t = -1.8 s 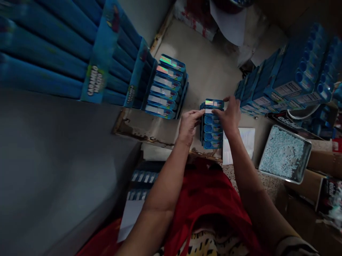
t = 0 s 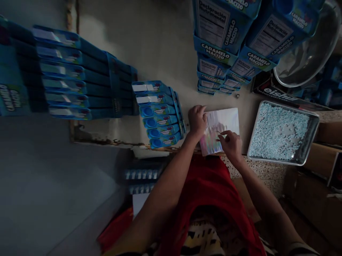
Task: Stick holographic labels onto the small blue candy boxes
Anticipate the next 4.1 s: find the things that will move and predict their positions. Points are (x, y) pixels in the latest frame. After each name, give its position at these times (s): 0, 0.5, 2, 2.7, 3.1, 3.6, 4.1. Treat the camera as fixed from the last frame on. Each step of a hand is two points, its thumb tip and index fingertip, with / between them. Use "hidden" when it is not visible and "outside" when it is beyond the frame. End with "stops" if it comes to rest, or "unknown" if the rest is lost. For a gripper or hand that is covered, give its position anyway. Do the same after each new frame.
holographic label strip: (221, 135) (216, 145) (148, 110) stops
holographic label strip: hidden (219, 161) (121, 137) (130, 126) (150, 122) stops
left hand: (207, 113)/(209, 112) (214, 139)/(211, 140) (125, 134)/(146, 131) (135, 122)/(134, 128) (151, 124)/(151, 128) (214, 122)/(211, 112) (211, 114)/(212, 115)
right hand: (220, 135)/(220, 136) (221, 148)/(227, 151) (114, 98)/(157, 107) (160, 116)/(167, 109) (161, 116)/(179, 110) (224, 134)/(228, 129) (217, 119)/(216, 110)

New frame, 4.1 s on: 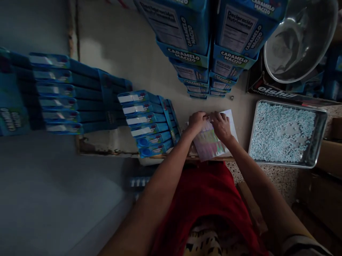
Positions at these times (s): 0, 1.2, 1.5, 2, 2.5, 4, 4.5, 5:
display pack of six blue candy boxes: (145, 124) (145, 124) (145, 124) (145, 124) (145, 124) (145, 124) (150, 122) (11, 72)
sheet of holographic labels: (213, 137) (206, 136) stops
holographic label strip: (132, 110) (132, 110) (132, 110) (132, 110) (132, 110) (132, 110) (131, 106) outside
holographic label strip: (136, 121) (136, 121) (136, 121) (136, 121) (136, 121) (136, 121) (136, 118) outside
holographic label strip: (141, 132) (141, 132) (141, 132) (141, 132) (141, 132) (141, 132) (135, 131) outside
holographic label strip: hidden (216, 146) (173, 161) (144, 141) (150, 140) (150, 140) (151, 139) (4, 105)
holographic label strip: hidden (223, 158) (196, 171) (181, 163) (165, 155) (157, 149) (153, 149) outside
left hand: (207, 117)/(208, 118) (212, 144)/(211, 144) (160, 161)/(163, 162) (129, 141)/(134, 144) (139, 141)/(135, 142) (140, 154)/(140, 149) unknown
right hand: (213, 122)/(211, 113) (219, 150)/(225, 153) (180, 157)/(187, 158) (153, 136)/(160, 139) (142, 136)/(166, 137) (159, 147)/(172, 141) (148, 116)/(155, 117) unknown

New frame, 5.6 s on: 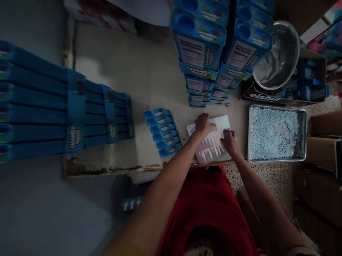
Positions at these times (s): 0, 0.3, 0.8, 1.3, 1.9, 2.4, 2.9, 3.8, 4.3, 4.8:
holographic label strip: hidden hidden hidden (224, 139) (165, 129) (146, 111) (150, 112) stops
holographic label strip: hidden hidden hidden (228, 148) (179, 133) hidden hidden (144, 125) (151, 120) (154, 121)
left hand: (213, 125)/(211, 118) (211, 120)/(211, 122) (207, 119)/(207, 122) (210, 125)/(217, 132) (158, 126)/(159, 128) (140, 110)/(141, 113) (142, 113)/(140, 117) (143, 123)/(142, 128) (149, 119)/(148, 124) (149, 134)/(141, 132)
right hand: (222, 138)/(224, 131) (219, 128)/(217, 120) (217, 133)/(215, 130) (225, 141)/(227, 143) (171, 125)/(180, 129) (157, 110)/(161, 109) unknown

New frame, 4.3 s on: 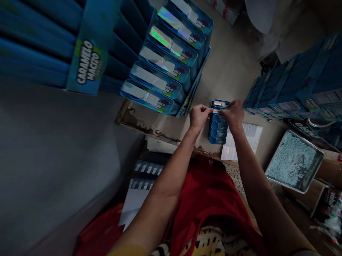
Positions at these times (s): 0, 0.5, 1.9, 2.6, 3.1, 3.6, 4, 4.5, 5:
sheet of holographic labels: (243, 142) (243, 142) (233, 143) (245, 142) stops
holographic label strip: hidden hidden hidden (277, 146) (260, 150) (224, 130) (216, 118) stops
holographic label strip: hidden hidden hidden (270, 157) (252, 153) (232, 150) (224, 137) (230, 137) (223, 134)
left hand: (212, 109)/(209, 111) (204, 119)/(199, 114) (247, 129)/(244, 130) (257, 129)/(254, 128) (257, 147)/(248, 144) (219, 127)/(214, 128) (210, 116)/(206, 117) (208, 121)/(203, 118) (221, 139)/(216, 140)
right hand: (221, 110)/(229, 104) (227, 115)/(226, 118) (250, 141)/(248, 135) (278, 152)/(276, 152) (269, 156)/(265, 157) (230, 129)/(229, 132) (222, 117)/(223, 119) (226, 112)/(232, 120) (231, 116)/(235, 121)

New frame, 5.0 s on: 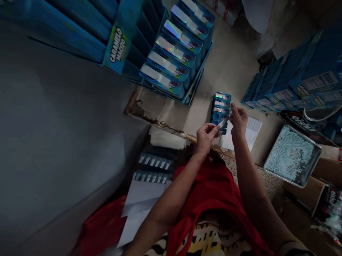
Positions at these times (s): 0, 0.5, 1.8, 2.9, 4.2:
sheet of holographic labels: (243, 134) (243, 134) (239, 135) (253, 142) (249, 143)
holographic label strip: (223, 122) (216, 117) stops
left hand: (222, 126)/(217, 129) (210, 117)/(207, 118) (237, 131)/(231, 117) (245, 139)/(242, 134) (246, 129)/(240, 127)
right hand: (230, 105)/(234, 111) (224, 117)/(230, 118) (250, 135)/(253, 135) (262, 146)/(264, 142) (259, 140)/(259, 140)

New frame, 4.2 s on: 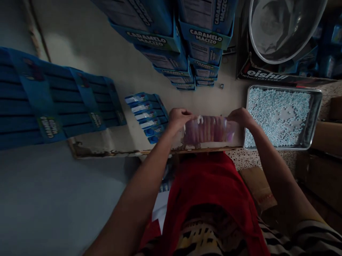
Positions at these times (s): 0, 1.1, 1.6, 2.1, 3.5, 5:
sheet of holographic labels: (211, 130) (214, 123) (214, 124) (218, 125) (198, 123) (198, 123)
holographic label strip: hidden hidden hidden hidden (150, 133) (137, 134)
holographic label strip: hidden hidden hidden hidden (164, 139) (142, 148)
left hand: (199, 116)/(193, 116) (195, 116)/(196, 109) (193, 116)/(194, 109) unknown
right hand: (226, 119)/(227, 120) (201, 126)/(195, 121) (197, 123)/(193, 119) (200, 120)/(200, 121) (155, 128)/(160, 129) (137, 148)/(155, 135)

